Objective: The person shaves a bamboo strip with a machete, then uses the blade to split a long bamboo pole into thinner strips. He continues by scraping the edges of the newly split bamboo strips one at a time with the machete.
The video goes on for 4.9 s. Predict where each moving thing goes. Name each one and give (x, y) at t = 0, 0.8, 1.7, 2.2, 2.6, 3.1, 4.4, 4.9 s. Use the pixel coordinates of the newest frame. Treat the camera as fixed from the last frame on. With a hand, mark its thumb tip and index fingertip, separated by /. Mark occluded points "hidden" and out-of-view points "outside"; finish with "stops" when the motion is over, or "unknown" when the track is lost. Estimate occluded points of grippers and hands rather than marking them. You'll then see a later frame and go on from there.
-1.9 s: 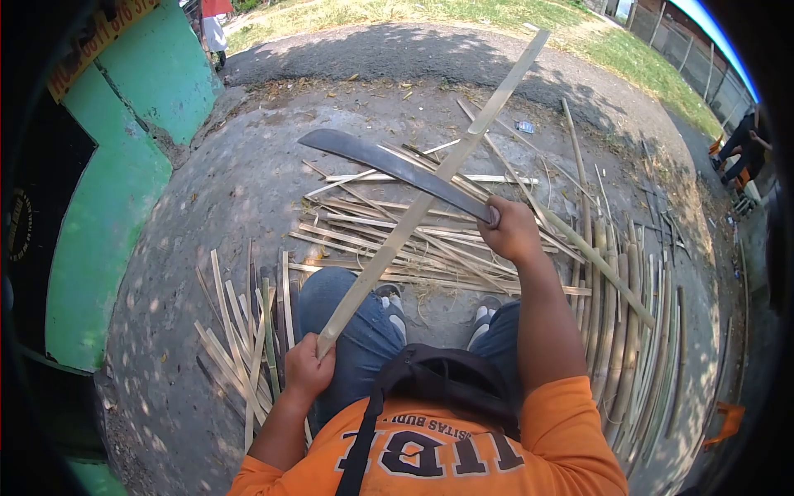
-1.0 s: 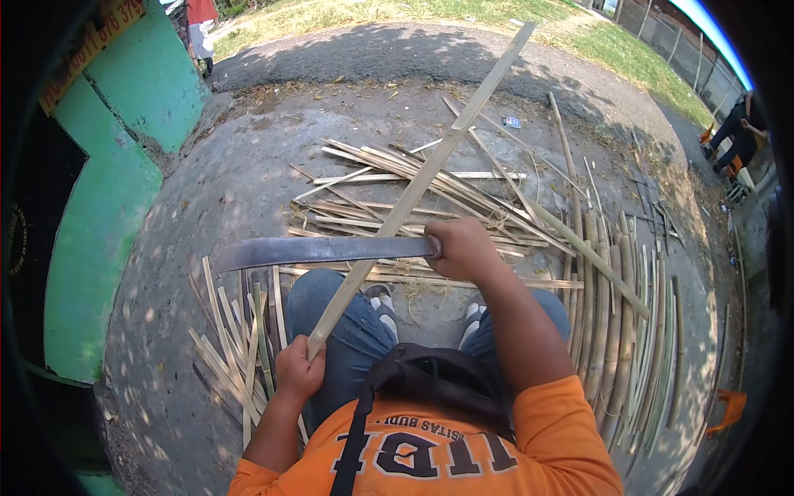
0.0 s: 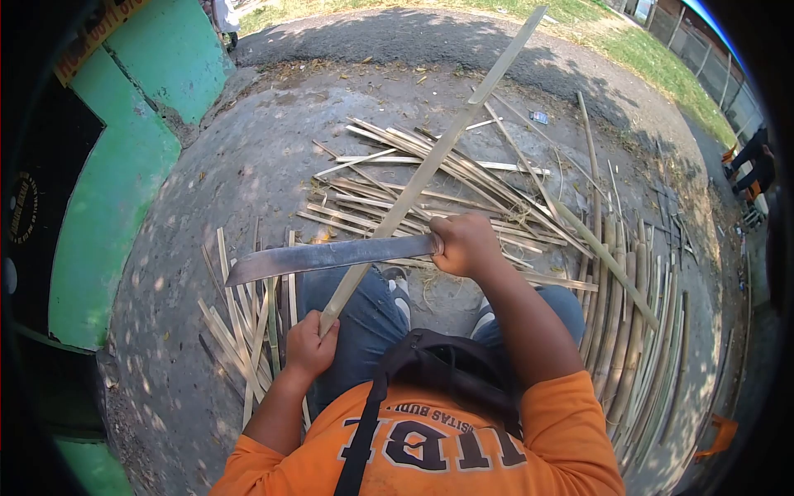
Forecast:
steel machete with wooden handle: (357, 252) (363, 212) (370, 219) (352, 281) (368, 202) (391, 184) (359, 232) (364, 212)
long flat bamboo strip: (429, 167) (423, 169) (420, 171) (424, 183) (416, 173) (425, 166) (411, 169) (417, 173)
right hand: (438, 246)/(442, 235) (440, 233)/(446, 225) (449, 230)/(452, 222) (425, 257)/(431, 252) (445, 236)/(447, 228) (464, 220)/(468, 215) (437, 244)/(439, 231) (442, 236)/(444, 226)

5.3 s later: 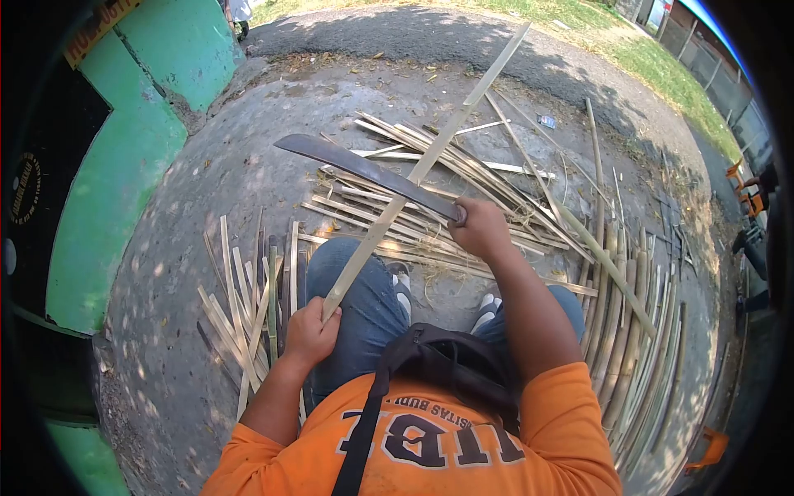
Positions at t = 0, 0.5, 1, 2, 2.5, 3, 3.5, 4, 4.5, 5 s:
steel machete with wooden handle: (390, 181) (421, 156) (586, 135) (587, 159) (550, 145) (521, 127) (516, 112) (513, 115) (510, 115) (516, 110)
long flat bamboo strip: (422, 169) (433, 151) (457, 147) (424, 160) (360, 140) (392, 143) (374, 117) (382, 125) (387, 133) (404, 147)
left hand: (337, 309)/(324, 317) (336, 311)/(325, 319) (339, 313)/(325, 324) (317, 321)/(305, 328) (299, 320)/(296, 330) (309, 325)/(304, 333) (300, 315)/(297, 321) (301, 316)/(299, 321) (304, 317)/(302, 324) (314, 312)/(309, 318)
right hand: (453, 220)/(456, 215) (476, 205)/(481, 204) (549, 190)/(546, 195) (545, 194)/(542, 198) (515, 188)/(515, 192) (502, 189)/(505, 197) (508, 187)/(530, 173) stops

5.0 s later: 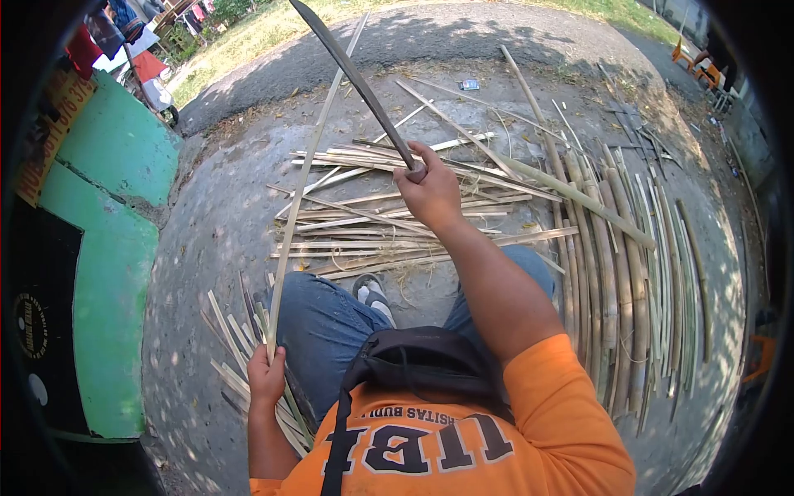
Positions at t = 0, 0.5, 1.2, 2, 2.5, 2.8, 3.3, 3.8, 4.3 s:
steel machete with wooden handle: (370, 99) (392, 93) (407, 95) (400, 105) (427, 100) (444, 108) (400, 122) (399, 135) (399, 137)
long flat bamboo strip: (303, 179) (315, 184) (281, 188) (279, 191) (292, 187) (307, 187) (305, 187) (298, 181) (307, 182)
left hand: (280, 348)/(279, 355) (275, 349)/(267, 355) (270, 342)/(264, 345) (274, 340)/(270, 343) (277, 339)/(272, 344) stops
right hand: (396, 171)/(409, 148) (399, 168)/(410, 156) (402, 165)/(409, 157) (399, 169)/(405, 160) (392, 163)/(390, 154) (411, 153)/(414, 144) (405, 178)/(440, 132) (398, 175)/(407, 137) (399, 182)/(419, 140)

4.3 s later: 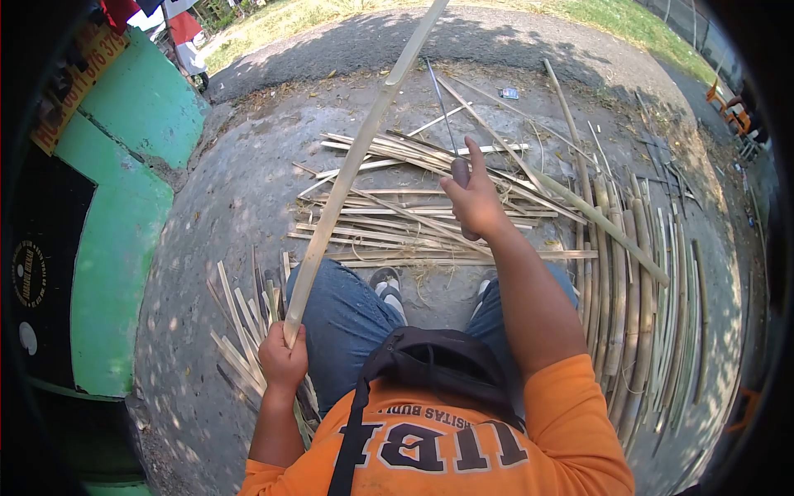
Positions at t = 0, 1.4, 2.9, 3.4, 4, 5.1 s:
steel machete with wooden handle: (452, 136) (479, 84) (425, 129) (462, 81) (483, 101) (332, 246)
long flat bamboo strip: (350, 166) (300, 163) (308, 171) (309, 170) (316, 159) (366, 163)
left hand: (300, 326)/(293, 329) (280, 322)/(275, 324) (283, 322)/(277, 325) (283, 323)/(279, 329) (286, 321)/(283, 329) (314, 302)/(303, 310)
right hand: (446, 182)/(470, 143) (457, 162)/(474, 131) (486, 161)/(489, 150) (502, 155)/(511, 159) (474, 170)/(480, 181) (399, 238)/(405, 232)

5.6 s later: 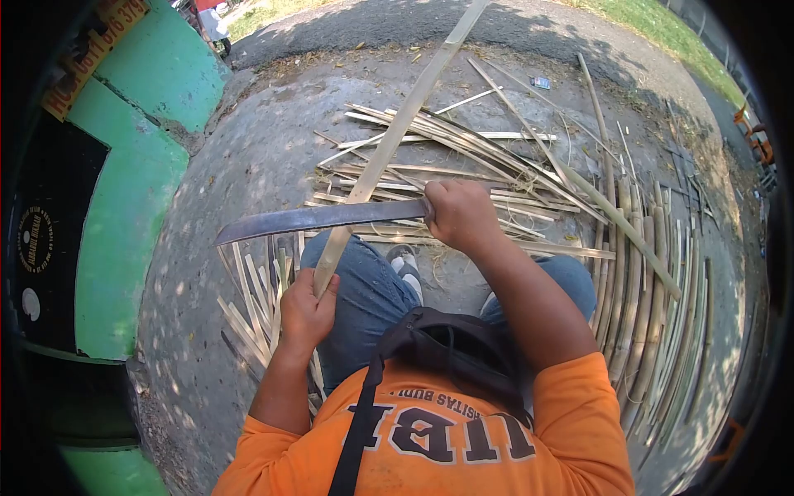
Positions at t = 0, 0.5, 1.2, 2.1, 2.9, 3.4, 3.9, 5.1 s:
steel machete with wooden handle: (350, 215) (346, 210) (345, 221) (350, 220) (344, 228) (345, 228) (343, 231) (350, 208)
long flat bamboo strip: (390, 141) (382, 144) (395, 141) (397, 139) (396, 138) (393, 137) (400, 136) (412, 133)
left hand: (336, 275)/(322, 282) (336, 273)/(322, 277) (337, 270)/(322, 275) (343, 266)/(329, 273) (343, 268)/(328, 271) (345, 260)/(329, 263) (352, 255)/(337, 257) (352, 248)/(342, 258)

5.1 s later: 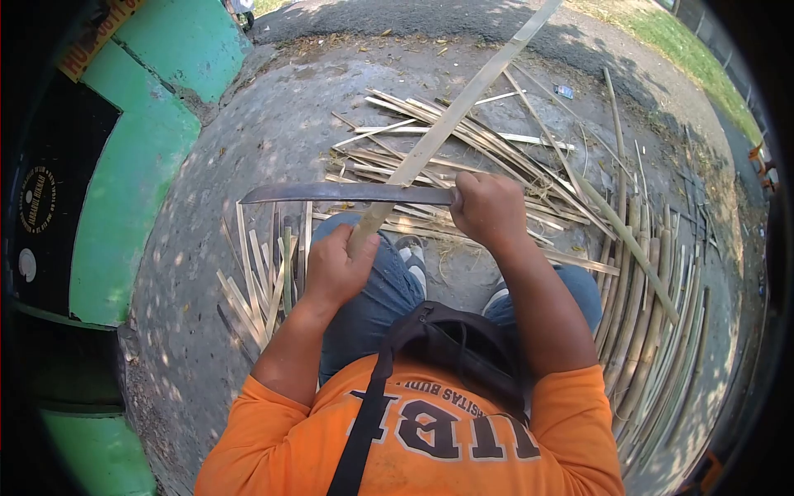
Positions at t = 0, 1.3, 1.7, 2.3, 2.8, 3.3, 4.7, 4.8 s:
steel machete with wooden handle: (372, 193) (365, 186) (359, 183) (358, 189) (347, 187) (355, 191) (392, 148) (388, 150)
long flat bamboo strip: (444, 125) (405, 120) (415, 116) (422, 121) (422, 114) (435, 123) (423, 127) (423, 123)
left hand: (371, 235)/(358, 243) (339, 219)/(337, 235) (340, 222)/(339, 238) (344, 220)/(344, 233) (341, 217)/(344, 231) (340, 231)/(341, 242) (332, 248)/(334, 255) (330, 249)/(334, 255)
right hand: (460, 191)/(468, 191) (428, 220)/(442, 195) (416, 214)/(438, 202) (415, 221)/(437, 209) (410, 222)/(433, 207) (423, 215)/(439, 201) (445, 185)/(465, 179) (442, 188)/(464, 179)

